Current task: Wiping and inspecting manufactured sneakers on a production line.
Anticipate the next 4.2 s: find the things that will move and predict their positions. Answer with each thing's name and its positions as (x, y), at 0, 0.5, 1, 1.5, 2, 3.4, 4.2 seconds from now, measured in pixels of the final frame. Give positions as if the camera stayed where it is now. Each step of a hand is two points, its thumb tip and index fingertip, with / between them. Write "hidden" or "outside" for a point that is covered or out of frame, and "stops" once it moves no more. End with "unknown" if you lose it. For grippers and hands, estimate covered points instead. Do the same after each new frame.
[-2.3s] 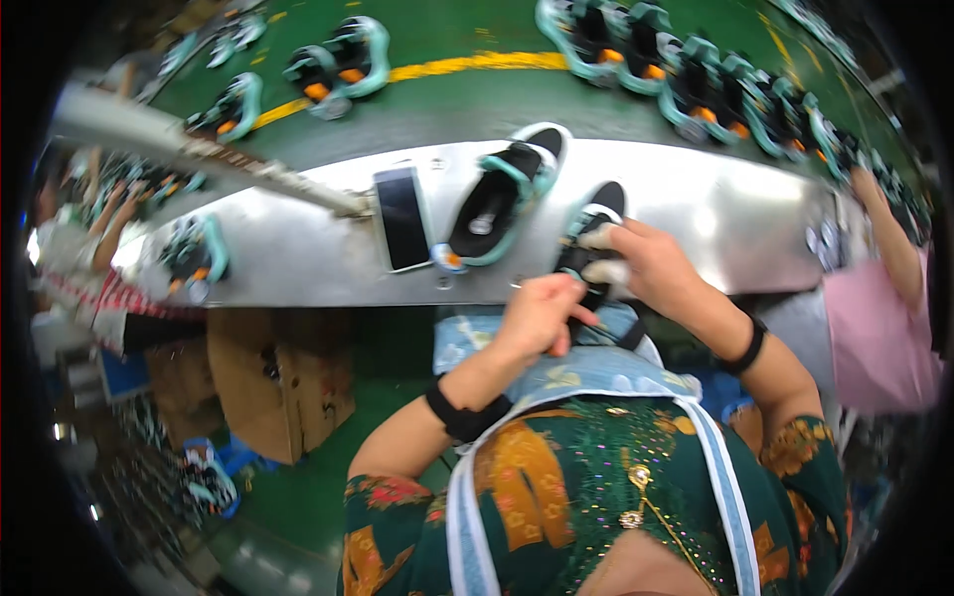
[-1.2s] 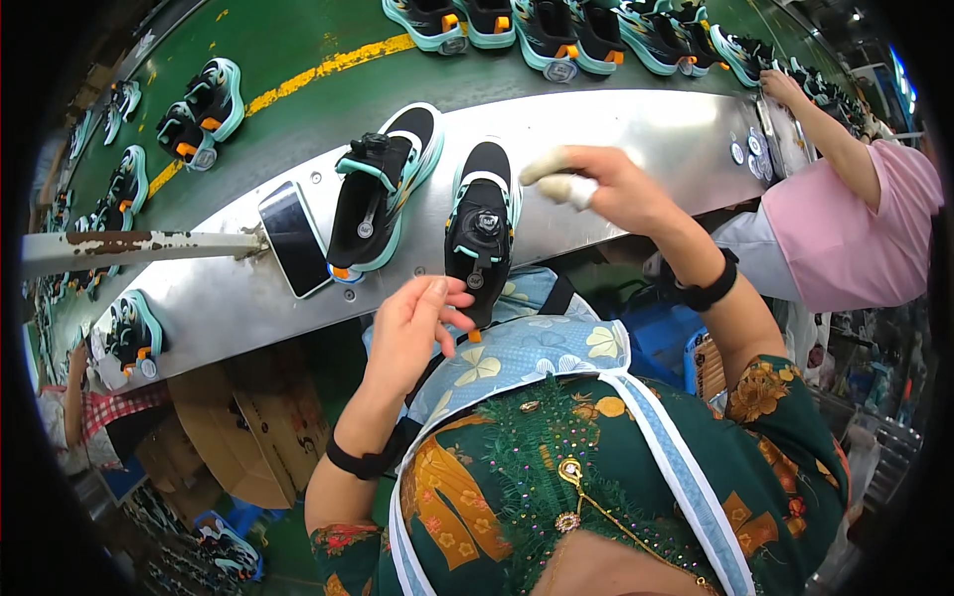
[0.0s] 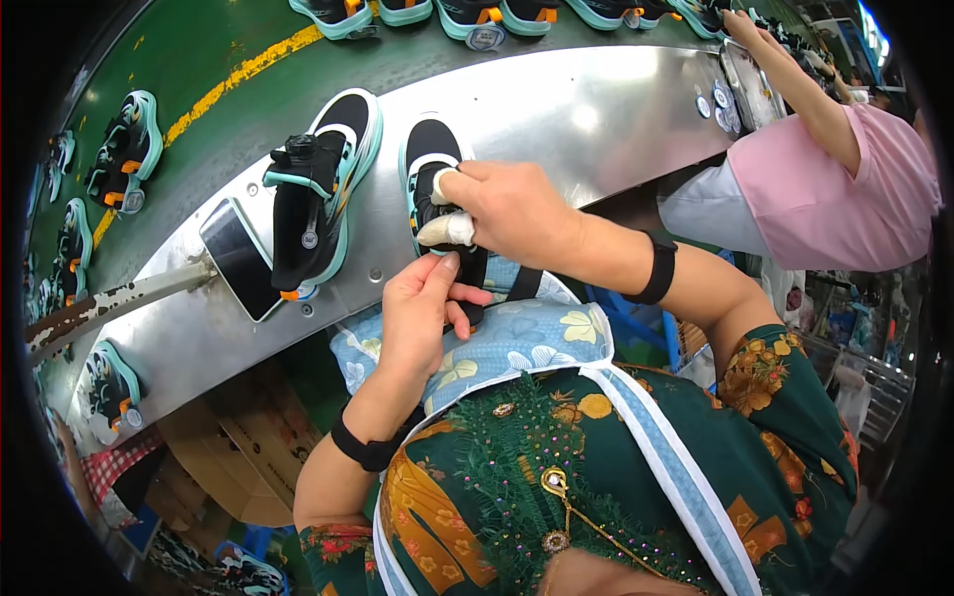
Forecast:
black and mint sneaker: (440, 209) (447, 202) (459, 197) (495, 184) (578, 120) stops
black and mint sneaker: (320, 191) (320, 191) (320, 191) (320, 191) (411, 225) (440, 199) (453, 191)
left hand: (453, 255)/(472, 265) (449, 246)/(473, 256) (466, 249)/(486, 262) (279, 231)/(267, 204) (365, 228)/(360, 215) (463, 244)/(473, 258) (480, 231)/(490, 243)
right hand: (445, 232)/(438, 198) (466, 242)/(451, 213) (467, 236)/(448, 199) (489, 225)/(472, 188) (440, 227)/(387, 217) (458, 212)/(455, 184) (464, 209)/(463, 185)

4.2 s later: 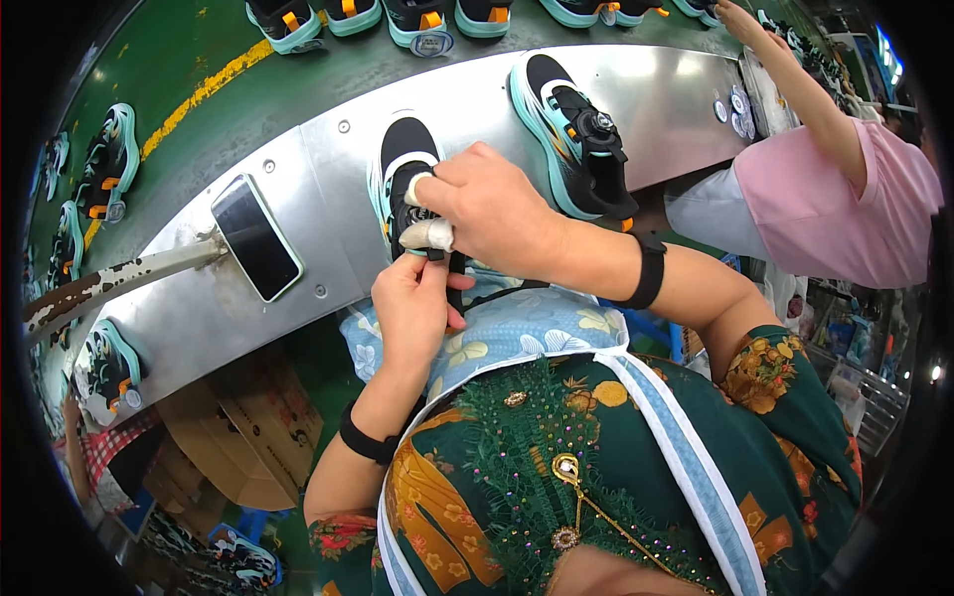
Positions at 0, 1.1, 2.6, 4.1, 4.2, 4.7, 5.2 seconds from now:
black and mint sneaker: (574, 137) (564, 141) (197, 60) stops
black and mint sneaker: (414, 206) (464, 191) (170, 112) stops
black and mint sneaker: (352, 13) (352, 13) outside (575, 166) (581, 159) (620, 167) (620, 167)
black and mint sneaker: (283, 22) (283, 22) (299, 20) (420, 122) (420, 122) (420, 122) (447, 162)
left hand: (444, 246)/(457, 258) (451, 241)/(417, 192) (343, 48)/(326, 47) (487, 198)/(482, 221) (518, 205)/(523, 230) (358, 168)/(337, 152) (413, 172)/(409, 173)
right hand: (424, 226)/(422, 201) (573, 171)/(567, 105) (422, 52)/(408, 36) (552, 174)/(506, 161) (549, 185)/(505, 166) (509, 107)/(453, 65) (474, 159)/(442, 120)

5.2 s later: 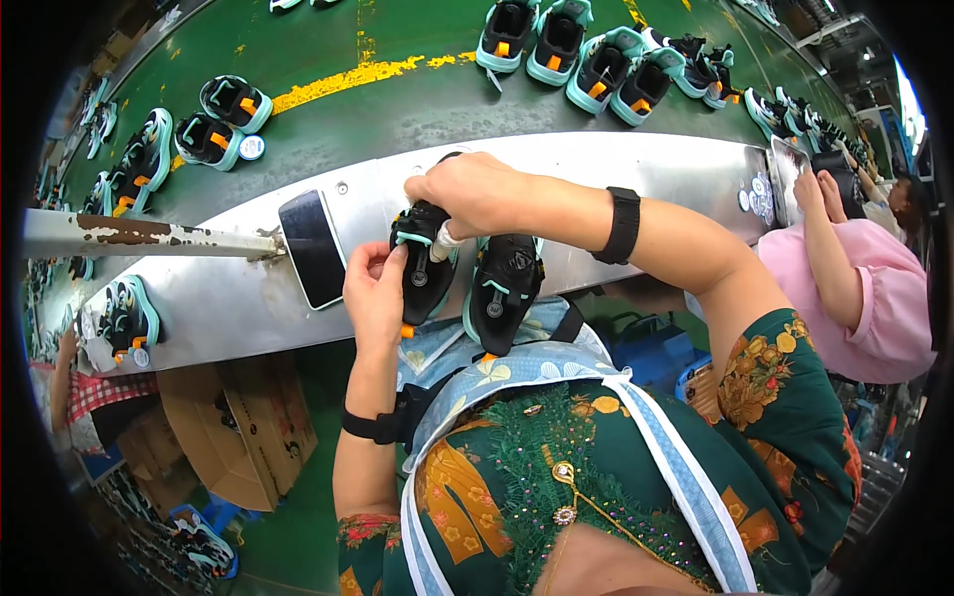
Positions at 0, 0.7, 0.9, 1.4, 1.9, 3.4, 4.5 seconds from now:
black and mint sneaker: (505, 276) (505, 276) (505, 276) (505, 276) (611, 276) (624, 266) (631, 269)
black and mint sneaker: (426, 246) (449, 247) (454, 254) (489, 259) (494, 267) (520, 268) (527, 270)
left hand: (400, 248)/(397, 248) (466, 309)/(460, 303) (466, 318)/(468, 304) (482, 259)/(477, 228) (513, 271)/(515, 249) (539, 285)/(551, 255) (615, 293)/(618, 313)
right hand: (450, 248)/(428, 208) (478, 255)/(437, 239) (487, 266)/(443, 255) (528, 233)/(512, 197) (584, 294)/(560, 259) (582, 283)/(595, 248) (597, 221)/(595, 198)

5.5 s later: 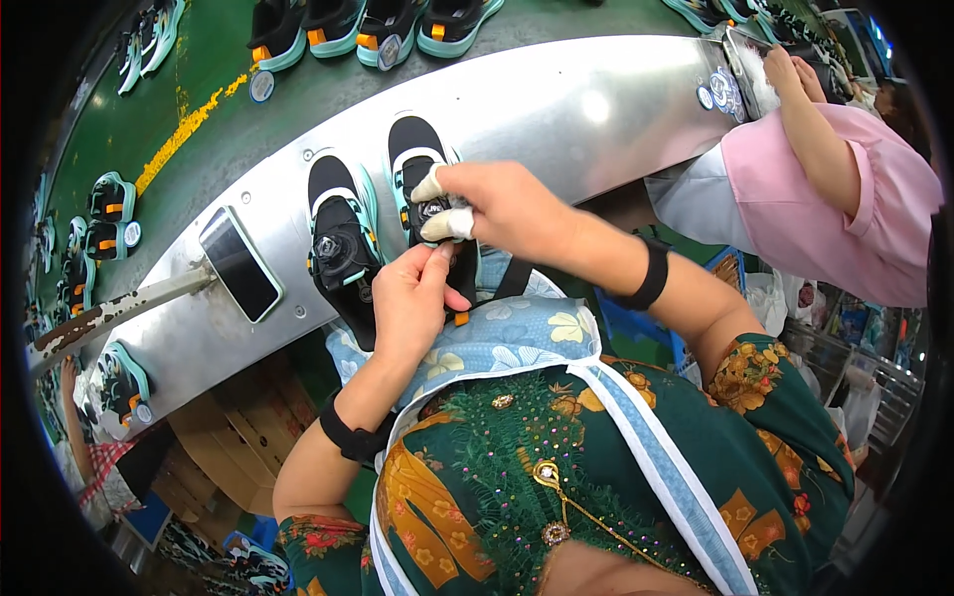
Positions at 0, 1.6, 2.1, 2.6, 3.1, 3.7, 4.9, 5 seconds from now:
black and mint sneaker: (431, 209) (428, 199) (428, 199) (392, 201) (186, 84) (167, 97) stops
black and mint sneaker: (344, 246) (364, 256) (362, 260) (327, 224) (132, 119) (126, 139) stops
black and mint sneaker: (335, 22) (335, 22) (335, 22) (335, 22) (335, 22) (321, 34) (435, 177) (422, 183)
black and mint sneaker: (279, 30) (279, 30) (279, 30) (279, 30) (279, 30) (261, 50) (344, 164) (344, 164)
black and mint sneaker: (388, 27) (388, 27) (388, 27) (388, 27) outside outside stops
black and mint sneaker: (455, 22) (455, 22) (455, 22) (455, 22) outside outside stops
left hand: (446, 245)/(460, 253) (374, 282)/(377, 234) (367, 285)/(359, 251) (407, 283)/(360, 210) (167, 125)/(146, 102) (295, 81)/(278, 81) (430, 216)/(438, 240) (440, 218)/(449, 232)
right hand: (436, 226)/(428, 196) (345, 195)/(335, 167) (343, 203)/(332, 176) (426, 237)/(396, 179) (438, 23)/(423, 15) (340, 73)/(336, 55) (466, 192)/(413, 180) (464, 203)/(411, 187)

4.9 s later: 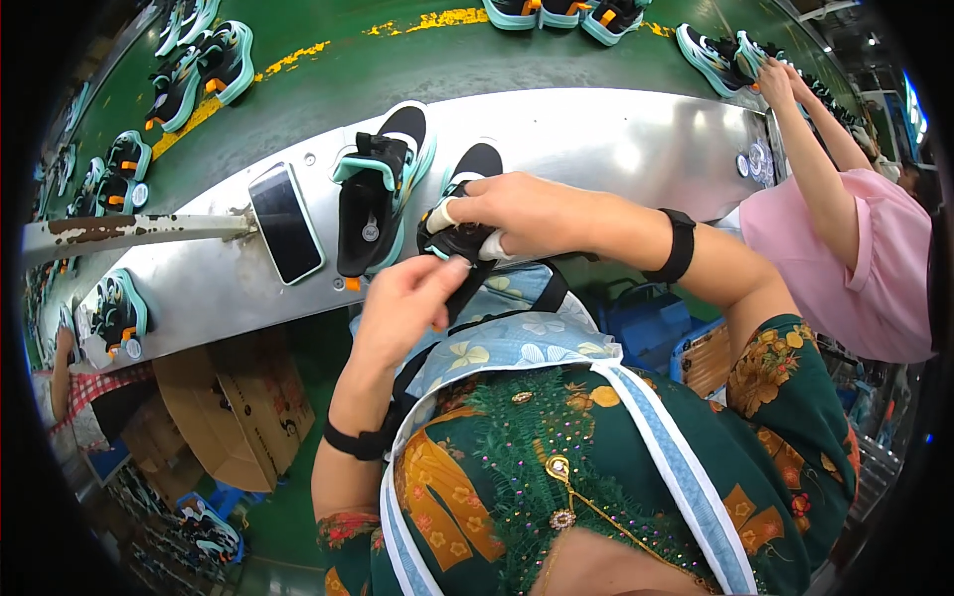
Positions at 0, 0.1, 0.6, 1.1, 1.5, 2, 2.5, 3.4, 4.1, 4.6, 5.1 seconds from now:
black and mint sneaker: (465, 223) (452, 228) (457, 263) (457, 263) (457, 263) (500, 241) (513, 234) (538, 231) (556, 225) (573, 219) (586, 214)
black and mint sneaker: (380, 191) (380, 191) (382, 189) (412, 195) (407, 189) (415, 231) (424, 242) (442, 244) (455, 237) stops
left hand: (452, 259)/(456, 282) (462, 262)/(467, 277) (357, 201)/(350, 198) (390, 216)/(377, 228) (390, 225)/(379, 224) (392, 219)/(399, 202) (442, 254)/(443, 220) (457, 261)/(455, 231) (547, 257)/(557, 265) (567, 259)/(576, 269) (583, 247)/(593, 258)
right hand: (491, 242)/(443, 220) (488, 255)/(441, 230) (418, 172)/(362, 126) (429, 194)/(387, 187) (419, 190)/(413, 168) (513, 254)/(500, 226) (520, 252)/(524, 227) (546, 252)/(546, 219) (574, 219)/(552, 196) (582, 245)/(581, 222) (582, 239)/(578, 219)

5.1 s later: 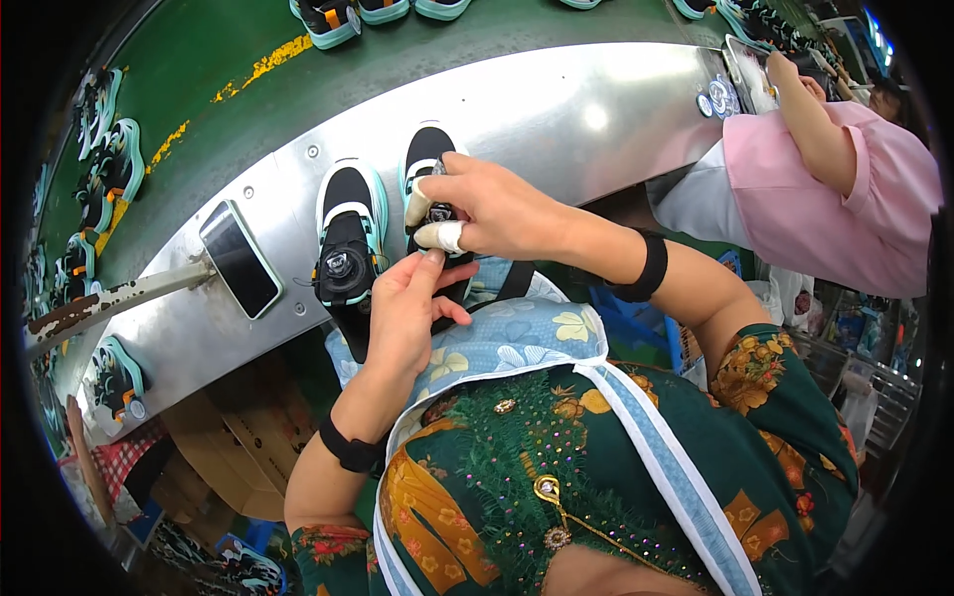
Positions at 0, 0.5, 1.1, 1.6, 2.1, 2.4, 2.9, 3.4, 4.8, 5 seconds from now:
black and mint sneaker: (435, 209) (447, 197) (465, 213) (465, 213) (465, 213) (465, 213) (465, 213) (465, 213) (448, 203) (390, 172)
black and mint sneaker: (350, 253) (350, 253) (384, 230) (400, 217) (403, 209) (403, 212) (401, 211) (402, 213) (382, 206) (322, 175)
left hand: (437, 247)/(461, 252) (448, 242)/(472, 249) (377, 257)/(397, 265) (397, 256)/(413, 247) (400, 253)/(417, 245) (400, 255)/(417, 247) (404, 255)/(421, 248) (406, 256)/(423, 253) (427, 270)/(399, 224) (347, 217)/(338, 158)
right hand: (431, 238)/(424, 217) (480, 253)/(437, 199) (404, 238)/(351, 209) (387, 236)/(377, 211) (398, 235)/(394, 208) (399, 242)/(395, 214) (394, 236)/(384, 210) (403, 232)/(388, 208) (487, 210)/(470, 160) (439, 92)/(424, 47)

